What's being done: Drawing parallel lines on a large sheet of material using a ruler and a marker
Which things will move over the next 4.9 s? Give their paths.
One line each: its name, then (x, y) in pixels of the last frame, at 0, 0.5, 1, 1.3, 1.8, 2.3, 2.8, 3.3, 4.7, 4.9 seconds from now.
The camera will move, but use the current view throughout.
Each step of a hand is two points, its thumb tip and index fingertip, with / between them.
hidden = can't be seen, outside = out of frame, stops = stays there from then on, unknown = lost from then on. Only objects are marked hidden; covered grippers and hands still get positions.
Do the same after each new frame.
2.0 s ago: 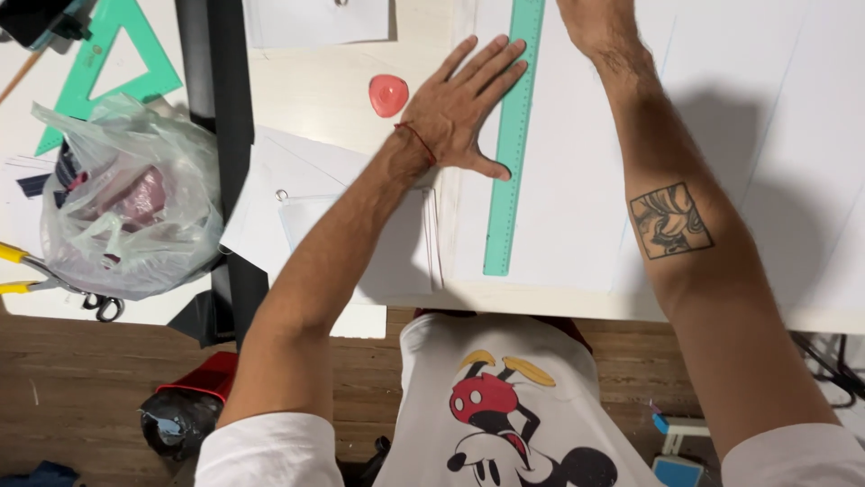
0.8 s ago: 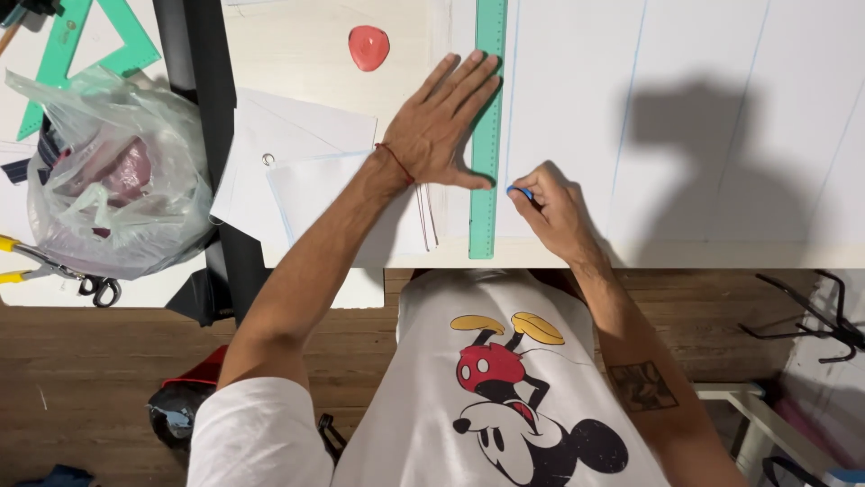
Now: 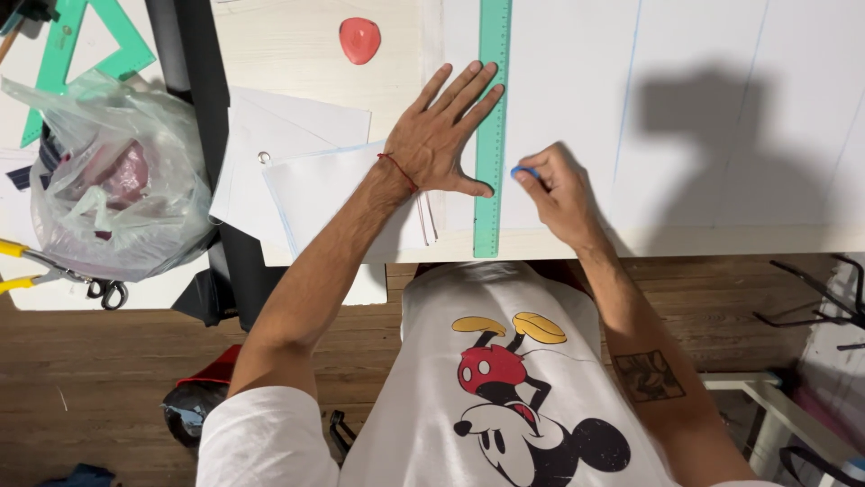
long green ruler: (491, 119) (490, 121) (488, 127) (489, 127) (491, 124) (488, 125) (456, 96) (424, 66) outside outside
small blue chalk marker: (526, 172) (518, 179) (512, 187) (515, 234) (510, 193) (559, 213) (661, 261) (784, 316) outside outside
left hand: (499, 201)/(501, 85) (501, 201)/(500, 83) (496, 201)/(499, 82) (490, 198)/(500, 82) (492, 197)/(499, 81) (490, 198)/(497, 83) (472, 180)/(446, 133) (432, 162)/(406, 147) outside outside
right hand: (516, 175)/(525, 167) (514, 183)/(523, 181) (506, 191)/(515, 191) (507, 239)/(510, 234) (506, 196)/(516, 192) (559, 221)/(564, 208) (666, 263)/(669, 254) (774, 312)/(771, 297) outside outside

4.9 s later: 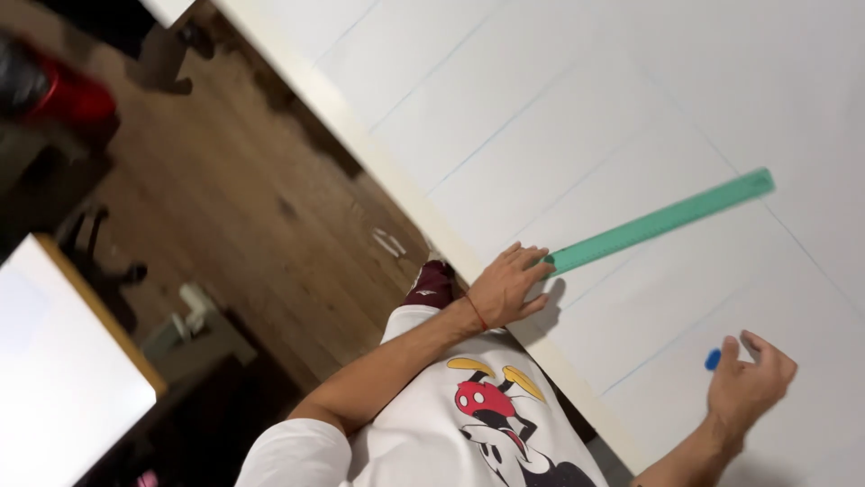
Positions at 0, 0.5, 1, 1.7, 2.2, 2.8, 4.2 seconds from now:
long green ruler: (655, 223) (638, 230) (638, 230) hidden hidden hidden hidden
small blue chalk marker: (712, 360) (661, 358) hidden hidden hidden hidden hidden
thick stack of white blue-edged sheets: outside outside outside outside outside (208, 41) (203, 81)
left hand: (548, 298)/(553, 268) (428, 284)/(425, 260) (273, 227)/(268, 204) (226, 158)/(215, 149) (224, 72)/(215, 61) (165, 19)/(157, 19) (154, 56)/(157, 60)
right hand: (733, 343)/(744, 336) (490, 173)/(491, 158) (280, 13)/(297, 7) outside outside outside outside

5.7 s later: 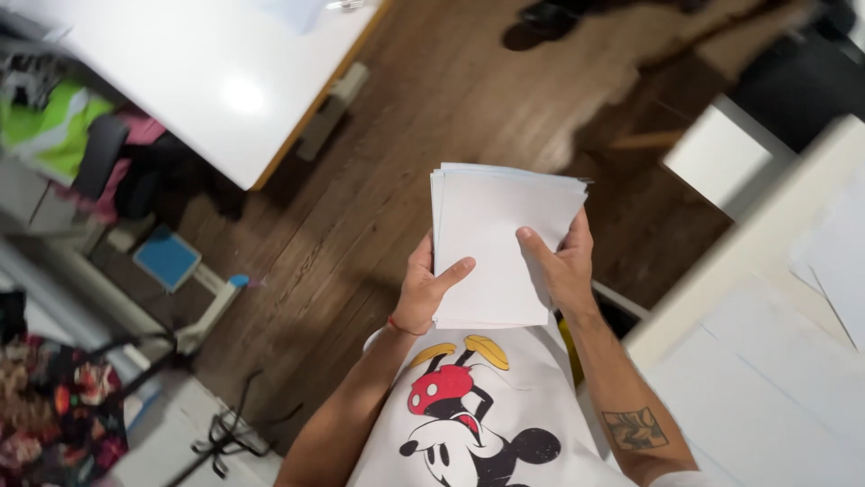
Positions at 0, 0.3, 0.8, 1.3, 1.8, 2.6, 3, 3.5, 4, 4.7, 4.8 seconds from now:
thick stack of white blue-edged sheets: (500, 243) (357, 277) (267, 294) (294, 159) (264, 95) (252, 61) stops
metal mate cup with straw: outside outside outside outside outside outside outside (276, 85) (207, 111) (162, 72) (162, 72)
left hand: (481, 258)/(470, 227) (347, 309)/(354, 307) (270, 320)/(281, 335) (294, 180)/(303, 193) (263, 107)/(278, 122) (253, 107)/(263, 132) (333, 10)/(286, 10) (308, 75)/(275, 115) (249, 115)/(240, 155) (341, 15)/(360, 52) (348, 6)/(368, 42)
right hand: (518, 229)/(546, 196) (367, 251)/(376, 234) (283, 294)/(290, 280) (326, 156)/(325, 151) (339, 63)/(343, 66) outside outside (303, 20)/(244, 11) outside outside outside

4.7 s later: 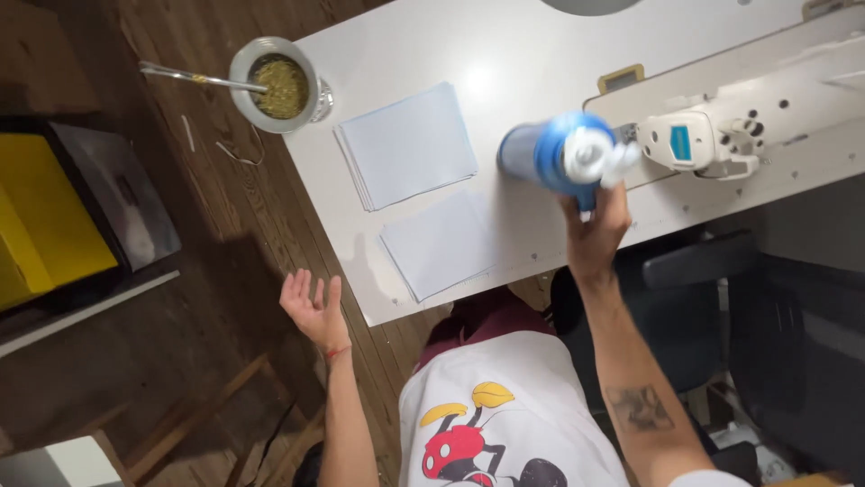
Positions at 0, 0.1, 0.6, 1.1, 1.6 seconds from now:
thin stack of white sheets: (441, 245) (441, 245) (441, 245) (448, 244) (483, 243)
blue thermos: (561, 152) (546, 110) (411, 23) (382, 85) hidden
left hand: (340, 278)/(289, 276) (332, 294)/(283, 292) (356, 331)/(338, 329) (435, 256)/(394, 244) (454, 265)/(408, 262)
right hand: (559, 189)/(586, 175) (540, 142)/(570, 128) (416, 30)/(443, 20) (426, 56)/(438, 20) (489, 242)/(480, 209)

